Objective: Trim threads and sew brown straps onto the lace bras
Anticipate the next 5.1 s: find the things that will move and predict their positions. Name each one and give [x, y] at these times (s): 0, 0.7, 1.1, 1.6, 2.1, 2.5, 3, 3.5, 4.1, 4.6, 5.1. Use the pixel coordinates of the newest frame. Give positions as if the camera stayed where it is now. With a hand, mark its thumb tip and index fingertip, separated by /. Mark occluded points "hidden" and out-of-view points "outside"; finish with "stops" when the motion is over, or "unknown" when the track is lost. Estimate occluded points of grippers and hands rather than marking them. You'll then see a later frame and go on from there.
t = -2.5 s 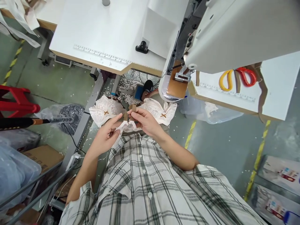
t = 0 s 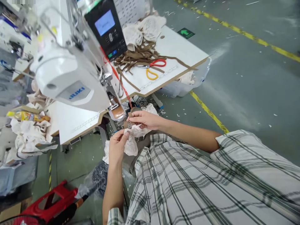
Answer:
pale lace bra with brown straps: [133, 139] [166, 115] [168, 111] [169, 110] [169, 109] [172, 103] [173, 101] [174, 100] [170, 98] [168, 106] [163, 105]
left hand: [128, 133]/[128, 130] [169, 100]/[165, 98] [172, 93]/[169, 93] [175, 93]/[172, 94] [176, 92]/[173, 92] [183, 84]/[179, 83] [187, 81]/[183, 82] [187, 78]/[179, 84] [159, 79]/[157, 86] [173, 85]/[173, 91] [172, 84]/[169, 86]
right hand: [128, 119]/[129, 122] [179, 82]/[167, 89] [185, 76]/[174, 83] [183, 77]/[173, 82] [183, 75]/[174, 80] [187, 67]/[181, 71] [188, 65]/[180, 69] [190, 68]/[180, 75] [189, 76]/[182, 82] [180, 83]/[173, 85] [174, 85]/[168, 87]

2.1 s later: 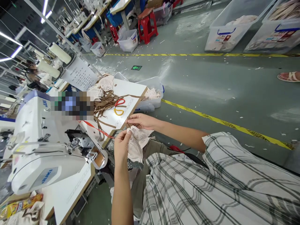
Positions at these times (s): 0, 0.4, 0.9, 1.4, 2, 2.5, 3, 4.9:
pale lace bra with brown straps: [137, 141] [138, 134] [139, 132] [139, 131] [137, 129] [140, 135] [136, 137] [147, 108]
left hand: [130, 131]/[131, 130] [132, 124]/[133, 122] [135, 120]/[135, 119] [133, 119]/[133, 121] [119, 124]/[121, 128] [130, 124]/[133, 126] [128, 124]/[130, 124] [129, 130]/[129, 128]
right hand: [126, 122]/[126, 124] [127, 116]/[127, 117] [128, 113]/[128, 114] [129, 114]/[130, 117] [136, 115]/[136, 118] [133, 121]/[133, 121] [130, 124]/[130, 124] [140, 95]/[142, 97]

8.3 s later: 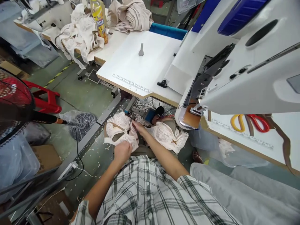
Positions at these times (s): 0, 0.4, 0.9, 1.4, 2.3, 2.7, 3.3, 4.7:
pale lace bra with brown straps: [124, 130] [131, 141] [143, 139] [148, 141] [144, 145] [143, 141] [141, 139] [173, 126]
left hand: [129, 143]/[127, 148] [128, 142]/[125, 148] [141, 133]/[142, 128] [146, 133]/[144, 137] unknown
right hand: [131, 123]/[131, 123] [131, 125]/[130, 126] [146, 133]/[143, 131] [150, 136]/[147, 132] [163, 138]/[163, 139] [169, 137]/[170, 139] [161, 134]/[161, 136] [158, 141]/[156, 140]

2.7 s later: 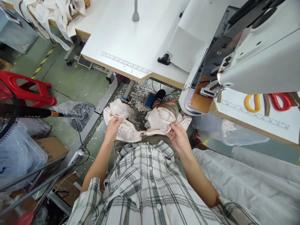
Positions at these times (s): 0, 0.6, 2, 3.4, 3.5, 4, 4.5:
pale lace bra with brown straps: [141, 131] [138, 130] [170, 113] [153, 103] [155, 102] [163, 108] [165, 108]
red and yellow scissors: [266, 101] [266, 101] [266, 101] [241, 141] [200, 146] [179, 130] [179, 130]
left hand: [123, 117]/[121, 122] [122, 123]/[122, 119] [162, 128]/[166, 121] [151, 97]/[146, 98] [155, 102]/[149, 103] [162, 117]/[160, 115] [163, 118]/[162, 115]
right hand: [170, 124]/[171, 126] [161, 122]/[161, 124] [157, 131]/[155, 130] [207, 149]/[219, 132] [191, 152]/[199, 134] [169, 143]/[173, 122] [170, 143]/[174, 122]

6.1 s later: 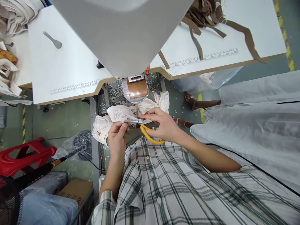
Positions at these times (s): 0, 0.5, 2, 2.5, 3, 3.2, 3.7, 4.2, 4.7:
pale lace bra with brown straps: [123, 114] [121, 116] [102, 115] [112, 122] [113, 112] [114, 113] [126, 110] [131, 110] [131, 111]
red and yellow scissors: [144, 124] [144, 127] [190, 42] stops
thread snips on red cord: hidden hidden hidden [177, 94] [181, 107] [179, 101] [129, 118] [130, 121] [135, 117]
left hand: [127, 124]/[125, 122] [126, 124]/[125, 122] [86, 104]/[87, 111] [103, 121]/[97, 125] [94, 114]/[95, 119] [103, 116]/[103, 119] [117, 118]/[118, 118] [119, 119]/[120, 120] [122, 119]/[123, 123]

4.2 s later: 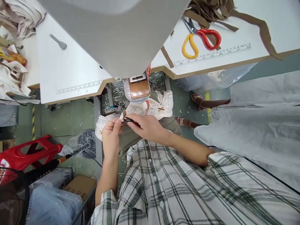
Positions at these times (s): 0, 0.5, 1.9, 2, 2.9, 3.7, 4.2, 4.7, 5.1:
pale lace bra with brown straps: [133, 111] [133, 111] [127, 117] [128, 116] [130, 122] [127, 121] [124, 123] [122, 127] [131, 133]
thread snips on red cord: [132, 121] [137, 117] [159, 98] [153, 106] [138, 117] [133, 127] [135, 124] [133, 124] [127, 124]
left hand: [121, 119]/[122, 120] [124, 120]/[125, 123] [116, 121]/[117, 124] [118, 123]/[118, 123] [123, 129]/[123, 128] [122, 128]/[121, 129] [121, 130]/[125, 130] [120, 133]/[121, 129] [122, 134]/[125, 132]
right hand: [129, 123]/[126, 119] [132, 120]/[130, 119] [157, 100]/[157, 100] [148, 108]/[150, 107] [131, 118]/[132, 120] [126, 127]/[125, 126] [129, 126]/[129, 125] [129, 130]/[132, 129] [120, 131]/[119, 130]

